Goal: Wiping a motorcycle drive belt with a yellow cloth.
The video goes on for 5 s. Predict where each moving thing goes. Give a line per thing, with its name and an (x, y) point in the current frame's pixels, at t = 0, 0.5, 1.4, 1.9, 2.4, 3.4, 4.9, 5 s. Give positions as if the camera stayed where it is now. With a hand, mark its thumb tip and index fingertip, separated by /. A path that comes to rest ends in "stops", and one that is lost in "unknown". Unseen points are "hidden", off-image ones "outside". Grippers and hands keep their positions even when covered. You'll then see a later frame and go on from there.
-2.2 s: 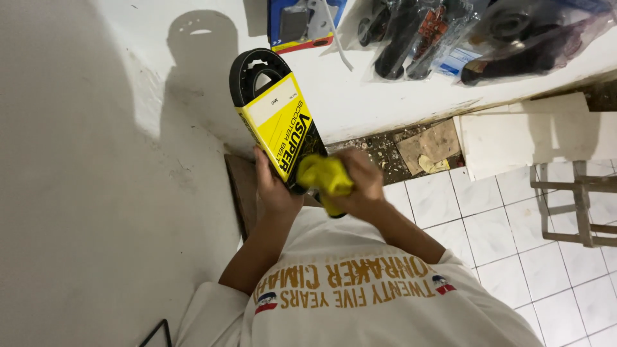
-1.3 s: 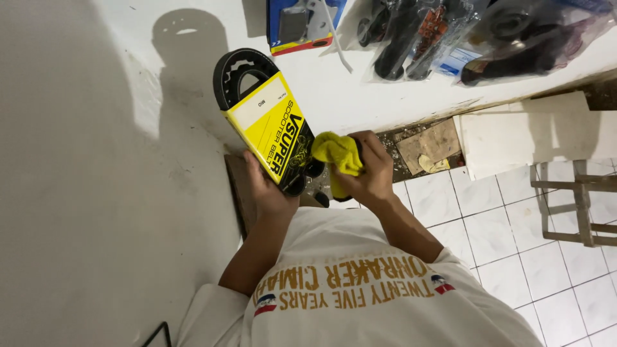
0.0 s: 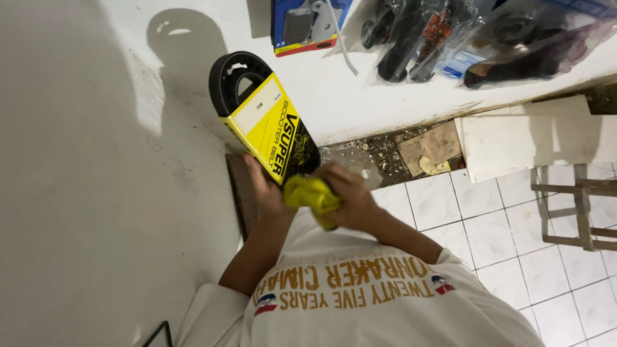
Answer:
black drive belt in yellow sleeve: (265, 123) (270, 123) (279, 121) (266, 121) (288, 129) (269, 127) (292, 129) (310, 135)
yellow cloth: (312, 197) (323, 184) (322, 188) (334, 187) (315, 200) (313, 204) (340, 175) (353, 161)
left hand: (245, 157)/(267, 131) (245, 153)/(277, 129) (254, 152)/(288, 131) (235, 146)/(269, 118) (293, 170)/(292, 145) (246, 162)/(277, 137) (262, 154)/(294, 136) (274, 154)/(306, 141)
right hand: (310, 206)/(311, 181) (314, 193)/(322, 166) (319, 198)/(323, 172) (335, 196)/(332, 175) (313, 208)/(312, 183) (311, 209)/(314, 185) (327, 186)/(339, 163) (342, 167)/(355, 144)

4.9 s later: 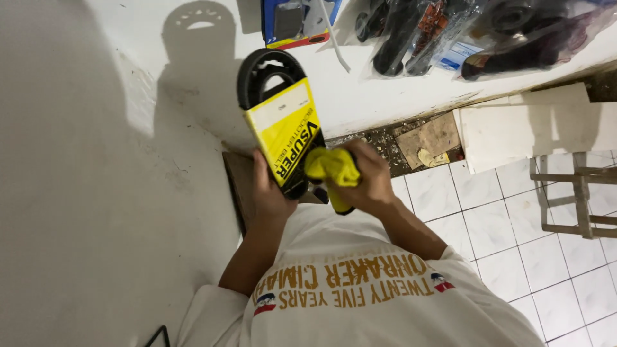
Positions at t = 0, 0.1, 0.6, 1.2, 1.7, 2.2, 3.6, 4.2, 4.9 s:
black drive belt in yellow sleeve: (284, 125) (302, 130) (303, 133) (310, 133) (312, 133) (325, 142) (320, 143) stops
yellow cloth: (334, 171) (346, 156) (345, 170) (344, 165) (326, 179) (348, 149) (351, 138) (351, 136) (339, 167)
left hand: (254, 151)/(286, 132) (266, 151)/(299, 137) (288, 161)/(288, 135) (295, 160)/(295, 133) (293, 158)/(296, 134) (307, 163)/(309, 140) (298, 163)/(322, 157) (308, 157)/(317, 127) (306, 147)/(313, 123)
right hand: (321, 182)/(332, 158) (336, 162)/(348, 138) (332, 180)/(340, 158) (335, 171)/(341, 147) (324, 176)/(333, 155) (344, 152)/(356, 127) (346, 140)/(353, 118) (339, 135)/(348, 120) (327, 166)/(339, 143)

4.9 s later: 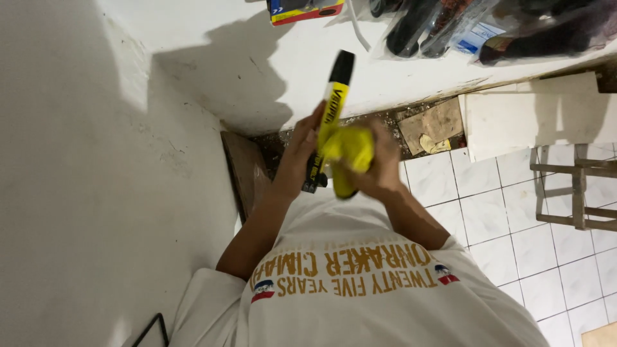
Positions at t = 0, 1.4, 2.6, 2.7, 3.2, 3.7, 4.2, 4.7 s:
black drive belt in yellow sleeve: (327, 123) (323, 125) (338, 137) (332, 134) (339, 139) (333, 134) (330, 130) (321, 128)
yellow cloth: (348, 154) (347, 143) (382, 121) (361, 144) (380, 124) (368, 134) (340, 174) (320, 201)
left hand: (313, 131)/(321, 105) (312, 135)/(317, 104) (326, 148)/(334, 118) (322, 142)/(329, 114) (329, 148)/(336, 118) (322, 143)/(329, 114) (320, 139)/(324, 110) (307, 132)/(317, 109)
right hand: (335, 152)/(350, 129) (339, 149)/(343, 127) (377, 128)/(386, 102) (352, 146)/(359, 125) (373, 127)/(384, 103) (350, 146)/(358, 119) (337, 180)/(334, 158) (322, 196)/(318, 177)

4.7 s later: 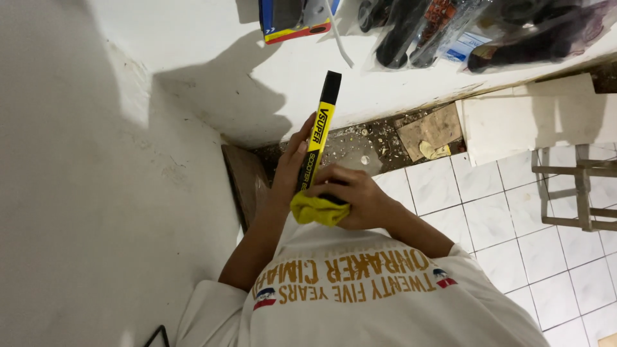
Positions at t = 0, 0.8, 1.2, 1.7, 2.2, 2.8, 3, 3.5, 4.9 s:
black drive belt in yellow sleeve: (317, 138) (323, 139) (326, 143) (328, 150) (310, 136) (294, 132) (308, 136) (300, 132) (297, 128)
yellow cloth: (318, 208) (317, 204) (341, 169) (368, 139) (316, 198) (313, 207) (334, 162) (323, 181) (315, 206)
left hand: (304, 142)/(313, 119) (300, 147)/(319, 131) (302, 149)/(325, 146) (310, 151)/(328, 139) (280, 144)/(313, 133) (268, 146)/(301, 127) (281, 152)/(306, 140) (273, 147)/(300, 132) (272, 143)/(298, 128)
right hand: (320, 203)/(315, 185) (316, 202)/(314, 182) (334, 172)/(345, 150) (356, 149)/(369, 129) (311, 201)/(310, 178) (314, 212)/(305, 190) (326, 165)/(332, 142) (317, 187)/(317, 169) (317, 212)/(309, 187)

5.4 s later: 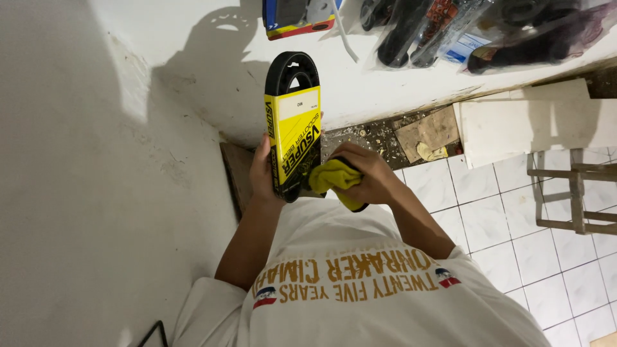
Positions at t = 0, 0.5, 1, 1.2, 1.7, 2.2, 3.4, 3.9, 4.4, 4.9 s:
black drive belt in yellow sleeve: (293, 127) (303, 128) (280, 123) (294, 126) (289, 126) (295, 112) (292, 109) (303, 116) (320, 129) (317, 124)
yellow cloth: (336, 180) (306, 203) (329, 184) (318, 194) (322, 192) (332, 181) (323, 177) (322, 199) (331, 206) (325, 207)
left hand: (265, 135)/(299, 118) (272, 138)/(302, 133) (247, 127)/(285, 107) (263, 133)/(300, 123) (256, 126)/(297, 109) (262, 115)/(304, 98) (272, 135)/(308, 99) (283, 142)/(318, 117) (294, 153)/(335, 132) (289, 150)/(330, 127)
right hand: (329, 187)/(328, 166) (306, 207)/(300, 185) (319, 187)/(321, 171) (308, 194)/(309, 178) (322, 196)/(317, 176) (328, 190)/(326, 164) (318, 186)/(317, 157) (319, 200)/(319, 178) (330, 209)/(330, 186) (325, 203)/(324, 185)

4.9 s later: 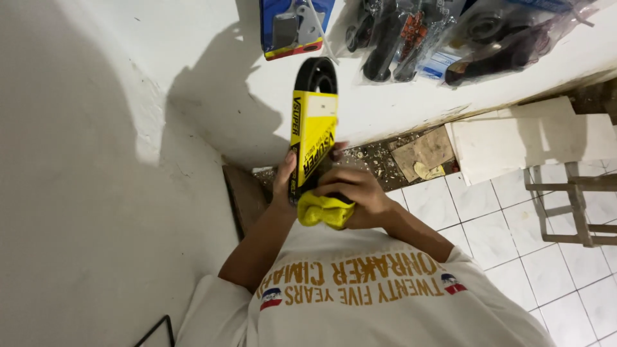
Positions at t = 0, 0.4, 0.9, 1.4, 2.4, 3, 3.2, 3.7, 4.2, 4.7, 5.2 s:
black drive belt in yellow sleeve: (313, 130) (289, 125) (304, 130) (302, 133) (307, 136) (301, 133) (289, 134) (298, 140) (316, 145) (324, 149) (325, 148)
yellow cloth: (325, 210) (346, 178) (320, 211) (338, 199) (327, 211) (329, 202) (348, 168) (348, 164) (355, 160) (351, 171) (348, 169)
left hand: (288, 154)/(326, 134) (255, 145)/(297, 108) (281, 154)/(313, 125) (273, 155)/(311, 120) (290, 161)/(318, 130) (285, 168)/(314, 126) (263, 167)/(304, 131) (280, 177)/(312, 151) (301, 182)/(319, 172) (304, 184)/(323, 159) (310, 183)/(326, 156)
right hand: (324, 207)/(322, 188) (339, 182)/(342, 159) (316, 215)/(316, 196) (342, 201)/(336, 177) (331, 201)/(330, 186) (324, 215)/(322, 191) (342, 177)/(343, 154) (341, 176)/(342, 152) (345, 171)/(346, 145) (332, 187)/(339, 166) (332, 179)/(334, 159)

